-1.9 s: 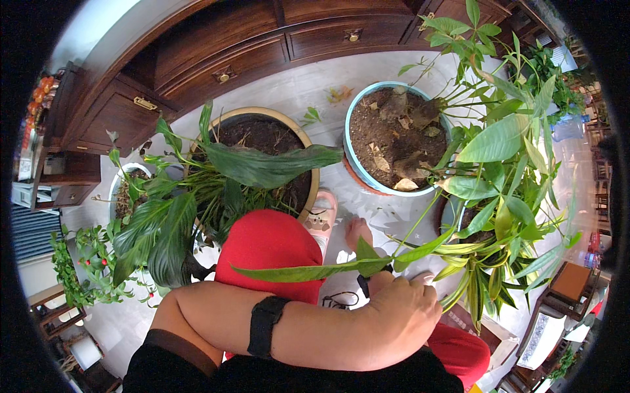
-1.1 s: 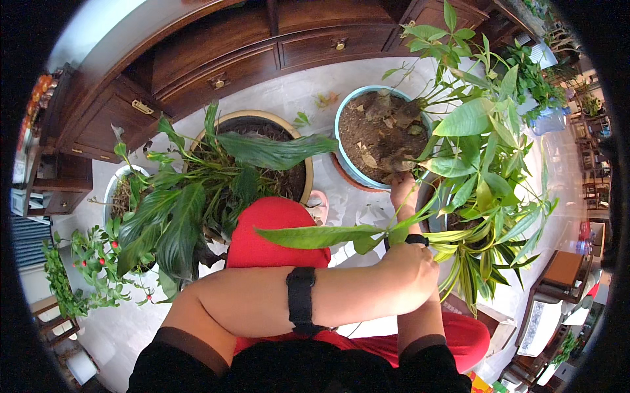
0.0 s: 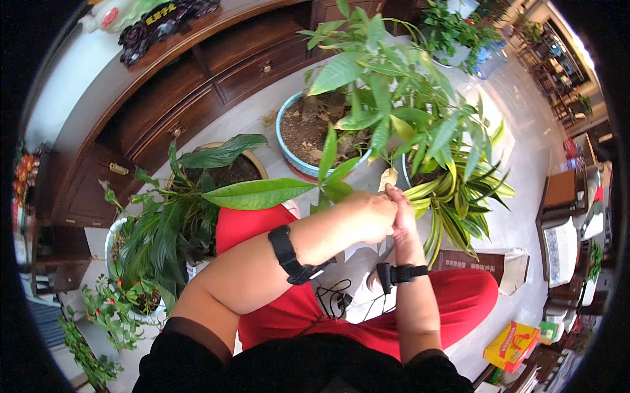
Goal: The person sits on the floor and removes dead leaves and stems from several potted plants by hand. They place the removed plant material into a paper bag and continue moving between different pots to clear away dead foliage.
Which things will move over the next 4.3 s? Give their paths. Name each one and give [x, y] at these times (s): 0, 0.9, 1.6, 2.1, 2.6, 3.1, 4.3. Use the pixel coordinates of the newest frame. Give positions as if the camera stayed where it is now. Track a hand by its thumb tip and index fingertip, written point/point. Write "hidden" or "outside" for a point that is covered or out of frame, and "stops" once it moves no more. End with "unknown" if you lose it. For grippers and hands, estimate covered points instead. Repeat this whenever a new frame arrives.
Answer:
maroon and white paper bag: [480, 269] [480, 269] [480, 269] [487, 258] [492, 257] [519, 228] [514, 194]
small dry tan leaf: [388, 179] [523, 253] hidden hidden hidden hidden hidden
left hand: [383, 233]/[381, 217] [393, 211]/[389, 190] [423, 241]/[417, 219] [420, 281]/[411, 261] [437, 337]/[432, 318] [450, 337]/[445, 320] [461, 372]/[458, 360]
right hand: [388, 183]/[390, 190] [514, 250]/[509, 250] [511, 242]/[505, 247] [487, 257]/[493, 263] [503, 252]/[505, 244] [534, 216]/[538, 213] [537, 178]/[538, 170]

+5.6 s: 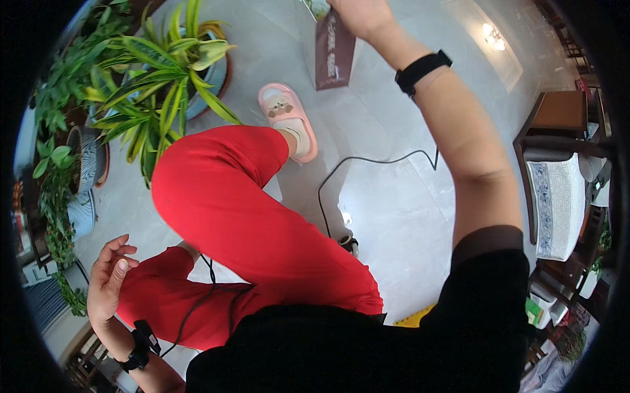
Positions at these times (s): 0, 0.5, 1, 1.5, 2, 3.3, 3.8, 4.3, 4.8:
maroon and white paper bag: [330, 41] outside outside outside outside outside stops
left hand: [124, 259]/[126, 239] [140, 201]/[141, 175] [170, 203]/[165, 184] [212, 168]/[196, 152] [300, 33]/[255, 42] [209, 19]/[196, 29] outside/[193, 4] [202, 12]/[189, 18] [223, 12]/[209, 16]
right hand: [342, 10]/[341, 10] outside outside outside outside [229, 14]/[227, 16] outside [207, 13]/[204, 14] [282, 1]/[283, 1]

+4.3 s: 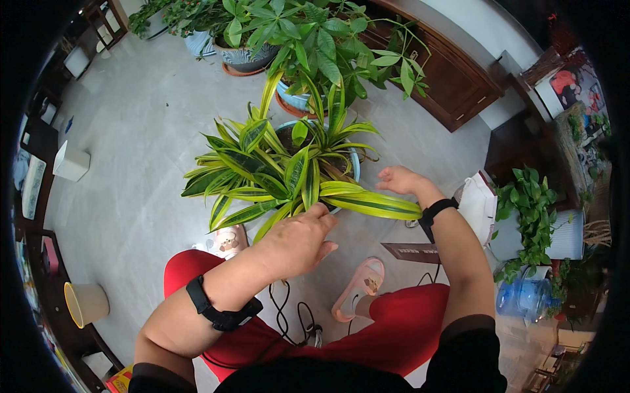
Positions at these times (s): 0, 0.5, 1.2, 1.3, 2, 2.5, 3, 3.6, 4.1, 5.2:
left hand: [333, 245]/[334, 221] [339, 256]/[342, 234] [326, 236]/[329, 205] [326, 237]/[328, 207] [328, 235]/[329, 206] [326, 234]/[324, 207] [322, 230]/[317, 203] [320, 225]/[312, 198] stops
right hand: [378, 186]/[382, 175] [366, 289]/[370, 285] [330, 181]/[332, 172] [331, 179]/[333, 172] [328, 178]/[329, 179] [329, 179]/[331, 181] [330, 176]/[333, 177] [323, 178]/[325, 178] [321, 179]/[323, 180] [331, 174]/[331, 170]

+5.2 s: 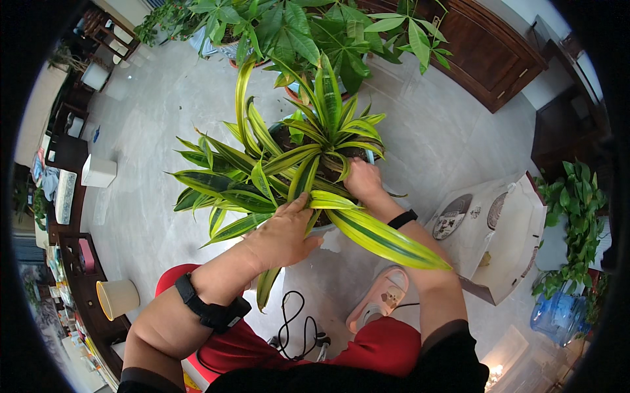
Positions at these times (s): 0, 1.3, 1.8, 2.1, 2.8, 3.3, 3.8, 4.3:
bunch of long withered yellow-brown leaves: [344, 169] [336, 173] [397, 162] [404, 161] [375, 193] [383, 204] stops
right hand: [347, 172]/[348, 166] [332, 183]/[337, 182] [367, 148]/[363, 131] [372, 145]/[371, 141] [335, 181]/[342, 177] [331, 186]/[340, 183] [331, 183]/[339, 188] [335, 200]/[342, 197]

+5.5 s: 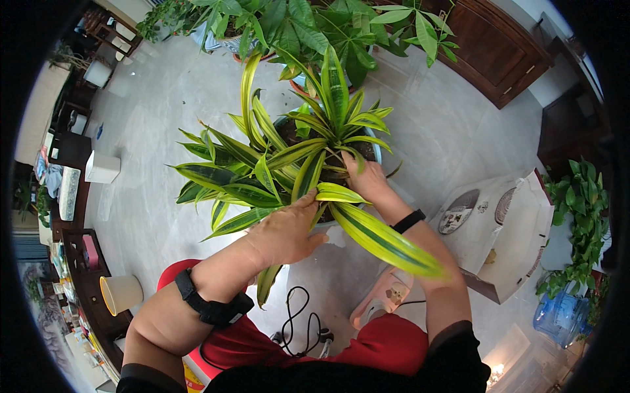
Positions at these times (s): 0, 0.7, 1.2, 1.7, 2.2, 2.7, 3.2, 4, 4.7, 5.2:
bunch of long withered yellow-brown leaves: [386, 175] [381, 173] [377, 177] [365, 174] [388, 179] [407, 171] [383, 154] [385, 190] [389, 158] [358, 112]
left hand: [324, 238]/[314, 199] [321, 242]/[317, 200] [320, 240]/[315, 199] [323, 241]/[318, 203] [318, 247]/[316, 207] [314, 252]/[310, 207] [318, 254]/[317, 208] [317, 257]/[316, 210] [313, 258]/[313, 208] [316, 249]/[312, 205]
right hand: [350, 173]/[344, 156] [337, 152]/[337, 154] [338, 166]/[337, 164] [368, 177]/[373, 172] [384, 180]/[391, 177] [396, 171]/[399, 175] [370, 168]/[384, 154] [366, 165]/[382, 157] [370, 119]/[366, 124] [346, 112]/[341, 116]

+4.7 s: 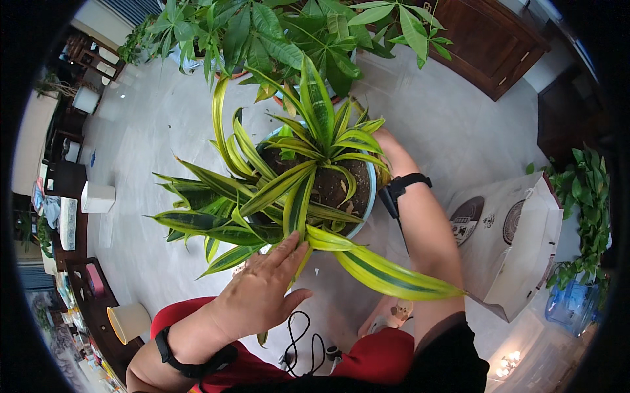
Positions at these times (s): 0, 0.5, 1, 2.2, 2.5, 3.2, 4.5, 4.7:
bunch of long withered yellow-brown leaves: [382, 169] [344, 123] [349, 114] [397, 158] [421, 170] [609, 229] hidden hidden
left hand: [306, 297]/[301, 244] [309, 287]/[300, 240] [314, 277]/[304, 232] [313, 279]/[303, 228] [309, 281]/[295, 228] [319, 272]/[304, 212] [172, 219]/[173, 178] [129, 212]/[134, 183]
right hand: [357, 129]/[354, 135] [331, 125]/[326, 130] [339, 120]/[338, 114] [385, 149]/[386, 149] [409, 170]/[415, 167] unknown

